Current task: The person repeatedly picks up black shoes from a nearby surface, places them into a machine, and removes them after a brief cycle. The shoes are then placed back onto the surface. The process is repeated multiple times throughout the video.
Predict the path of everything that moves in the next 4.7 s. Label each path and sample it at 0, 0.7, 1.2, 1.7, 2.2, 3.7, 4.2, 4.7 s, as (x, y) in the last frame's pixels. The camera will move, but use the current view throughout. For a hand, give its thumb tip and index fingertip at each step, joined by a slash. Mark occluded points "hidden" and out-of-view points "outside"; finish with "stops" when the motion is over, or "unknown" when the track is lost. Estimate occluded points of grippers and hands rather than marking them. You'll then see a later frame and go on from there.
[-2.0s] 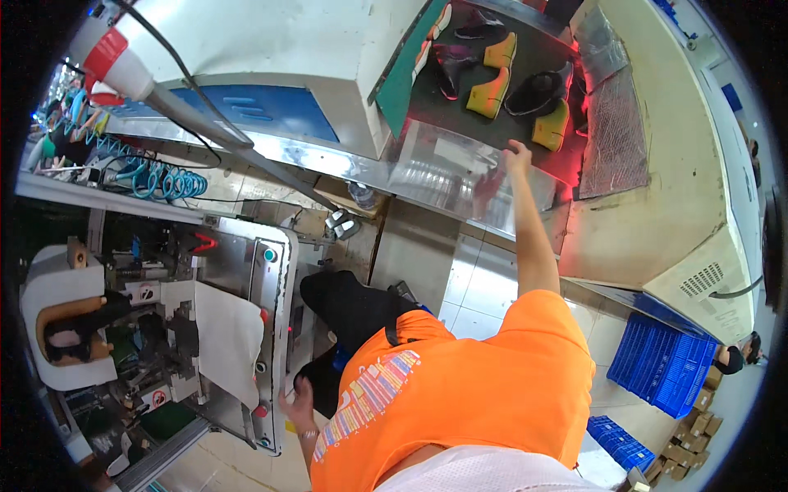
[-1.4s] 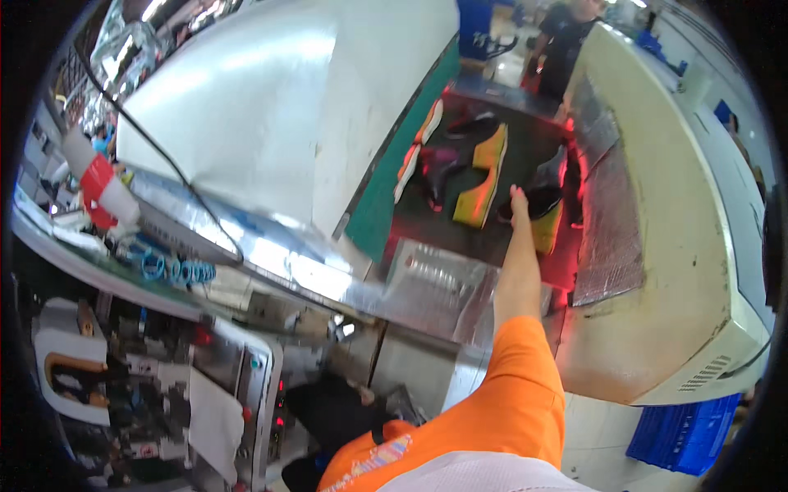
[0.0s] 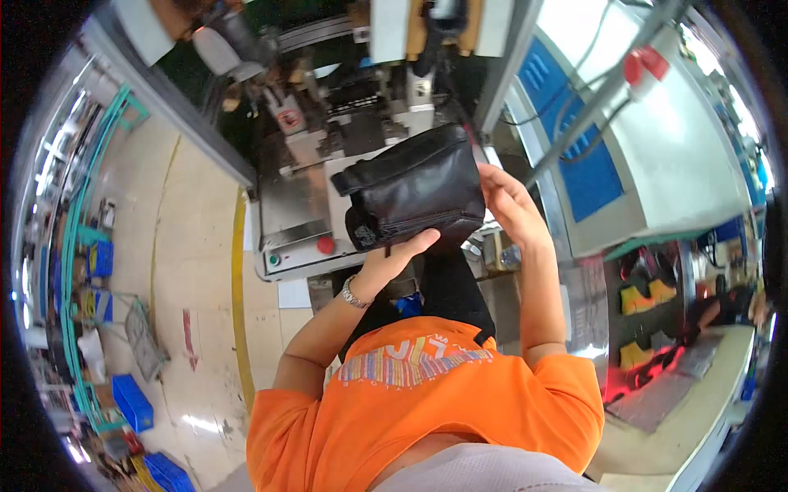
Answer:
black leather boot upper: (412, 191) (274, 286) (161, 321) (238, 151) (245, 68) (241, 47) (236, 39) (233, 41)
left hand: (435, 236)/(427, 211) (341, 256)/(338, 252) (290, 281)/(279, 283) (214, 127)/(221, 117) (211, 47)/(218, 43) (234, 102)/(234, 74) (244, 105)/(242, 75) (250, 107)/(245, 79)
right hand: (501, 194)/(470, 168) (356, 236)/(369, 231) (318, 274)/(333, 254) (300, 74)/(293, 72) (276, 17)/(272, 14) (304, 84)/(298, 83) (301, 85)/(291, 88) (304, 89)/(294, 95)

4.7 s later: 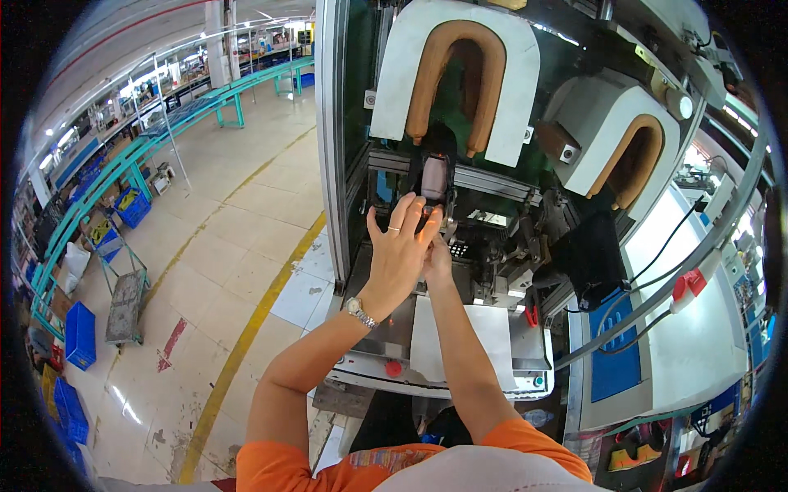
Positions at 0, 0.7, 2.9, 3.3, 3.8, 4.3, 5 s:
black leather boot upper: (435, 166) (432, 187) stops
black leather boot upper: (589, 256) (589, 256) (643, 475) (656, 461) stops
black leather boot upper: hidden hidden hidden hidden hidden outside (608, 483)
left hand: (422, 236)/(434, 212) (334, 314)/(321, 293) (478, 410)/(480, 411) (467, 402)/(470, 402) (447, 402)/(443, 404) (374, 373)/(376, 370) (502, 443)/(505, 434)
right hand: (434, 226)/(424, 226) (510, 318)/(507, 310) (628, 483)/(636, 479) (587, 482)/(593, 488) outside outside outside/(614, 490)

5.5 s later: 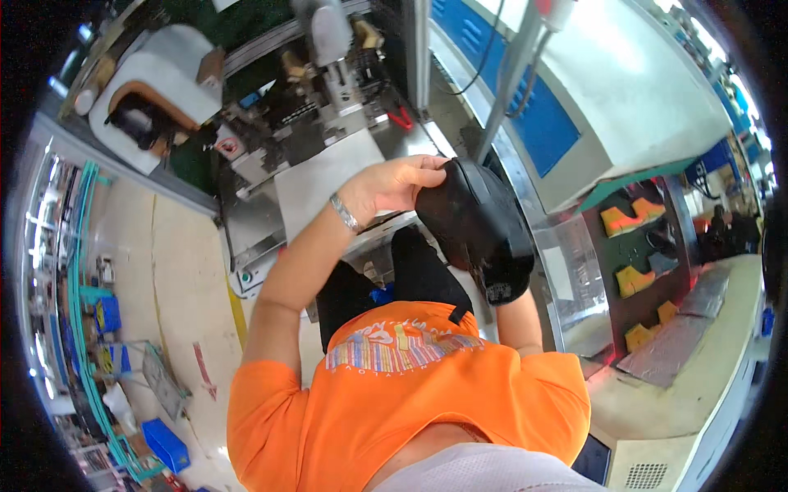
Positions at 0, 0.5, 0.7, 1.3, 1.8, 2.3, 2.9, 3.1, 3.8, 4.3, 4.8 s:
black leather boot upper: (478, 228) (333, 251) (297, 255) (78, 257) (324, 36) (334, 37) (316, 24) (320, 24) (327, 23) stops
left hand: (443, 168)/(468, 176) (373, 231)/(374, 226) (368, 235)/(356, 231) (342, 250)/(344, 235) (271, 13)/(279, 6) (294, 19)/(288, 20) (361, 94)/(359, 45) (368, 101)/(365, 53) (382, 104)/(373, 53) (384, 104)/(373, 53) (383, 113)/(374, 62)
right hand: (497, 207)/(484, 191) (403, 213)/(397, 207) (384, 213)/(381, 210) (393, 235)/(401, 216) outside (370, 4)/(360, 5) (365, 66)/(341, 65) (366, 64)/(344, 64) (377, 74)/(359, 72) (376, 85)/(360, 82) (374, 97)/(360, 94)

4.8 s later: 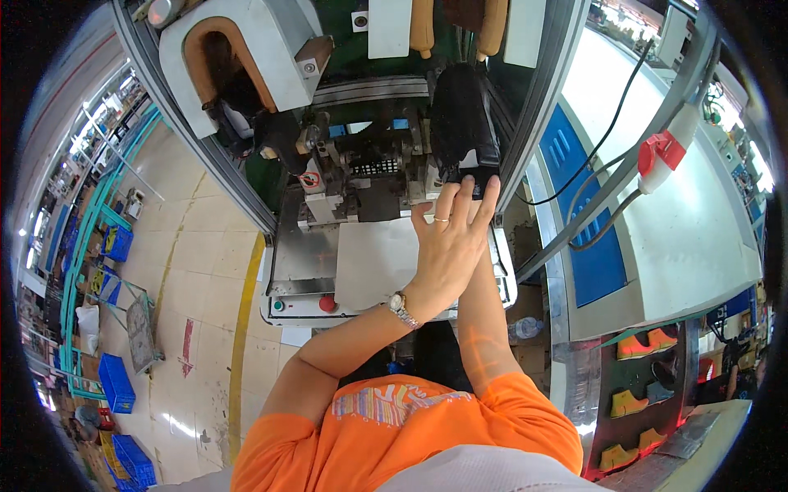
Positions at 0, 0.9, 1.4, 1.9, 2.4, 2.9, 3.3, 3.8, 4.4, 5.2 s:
black leather boot upper: (244, 113) (244, 113) (244, 113) (244, 113) (244, 113) (244, 113) (244, 113) (259, 114) (203, 151) (634, 404)
black leather boot upper: (465, 125) (453, 99) stops
white square sheet: (379, 262) (379, 262) (379, 262) (379, 262) (379, 262) (369, 296) (364, 308) stops
left hand: (481, 230)/(495, 185) (357, 244)/(353, 218) (366, 256)/(361, 235) (356, 264)/(352, 245) (463, 169)/(475, 135) (462, 157)/(476, 123) (455, 166)/(464, 135) (226, 104)/(213, 97) (131, 160)/(121, 161) (532, 292)/(555, 270)
right hand: (464, 191)/(452, 183) (511, 269)/(522, 262) (497, 284)/(518, 279) (502, 282)/(516, 280) (468, 300)/(481, 281) (434, 324)/(434, 296) (479, 287)/(478, 271) (451, 271)/(447, 266) (454, 297)/(448, 283) (630, 415)/(641, 416)

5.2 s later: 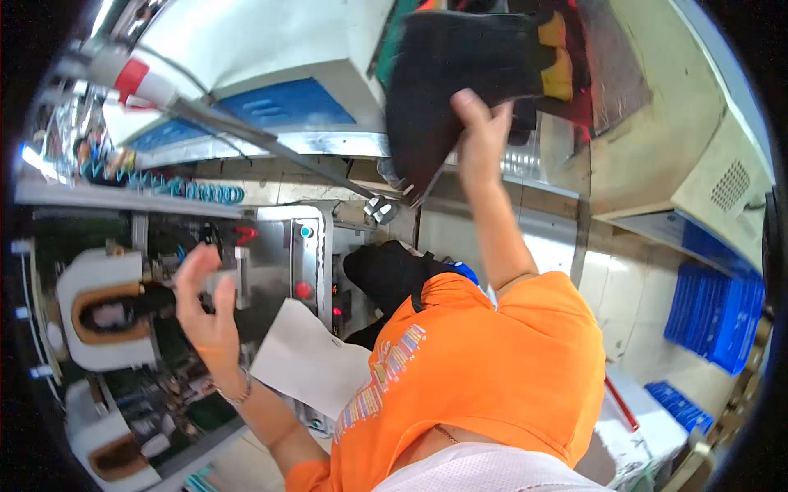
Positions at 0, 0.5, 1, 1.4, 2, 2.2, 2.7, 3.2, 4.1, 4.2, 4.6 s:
black leather boot upper: (449, 86) (517, 65) (450, 53) stops
black leather boot upper: (123, 311) (123, 311) (123, 311) (123, 311) (130, 297) (132, 298) (135, 291) (139, 276) (119, 322) (120, 321) (110, 320)
white square sheet: (310, 359) (294, 351) (270, 351) (274, 333) (283, 333) stops
left hand: (227, 276)/(208, 250) (308, 342)/(279, 338) (274, 325)/(266, 328) (258, 326)/(249, 320) (171, 320)/(155, 315) (167, 319)/(153, 312) (174, 317)/(160, 310) (175, 310)/(164, 302) (191, 304)/(166, 302) (192, 303)/(167, 300) (181, 302)/(146, 301)
right hand: (461, 98)/(483, 70) (523, 57)/(545, 57) (534, 92)/(553, 91) (525, 107)/(534, 101) (182, 250)/(180, 256) (178, 248)/(177, 257) (189, 260)/(186, 265) (197, 251)/(198, 255) (319, 207)/(317, 180) (322, 209)/(321, 181) (317, 201)/(328, 176)

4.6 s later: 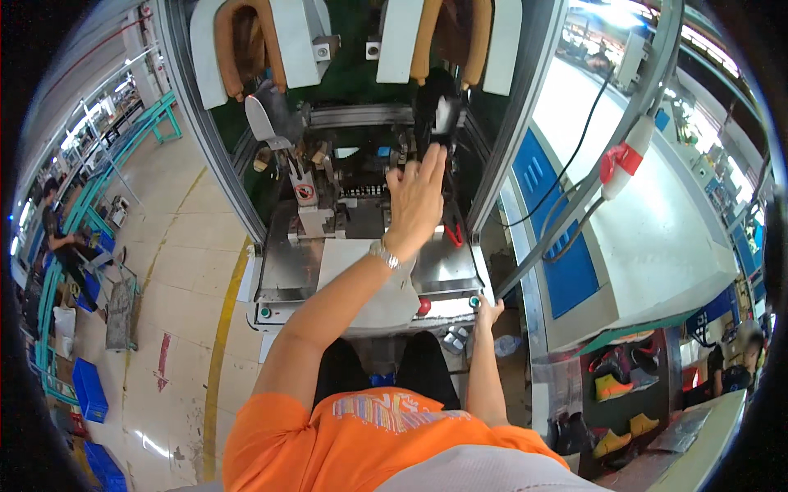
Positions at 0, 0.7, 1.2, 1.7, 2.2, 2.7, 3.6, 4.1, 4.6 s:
black leather boot upper: (569, 433) (569, 433) (569, 433) (570, 427) (487, 347) (325, 268) (303, 122) (284, 123) (287, 123)
left hand: (437, 200)/(443, 160) (427, 177)/(438, 148) (431, 175)/(442, 148) (430, 242)/(445, 228) (460, 316)/(472, 294) (295, 220)/(303, 218) (265, 91)/(263, 87) (248, 140)/(243, 126) (265, 182)/(268, 151)
right hand: (480, 294)/(499, 298) (491, 296)/(501, 302) (569, 393)/(587, 391) (570, 435)/(570, 439) (533, 318)/(538, 307) (342, 232)/(335, 213) (319, 89)/(319, 86) (324, 168)/(323, 166) (321, 163)/(310, 168)

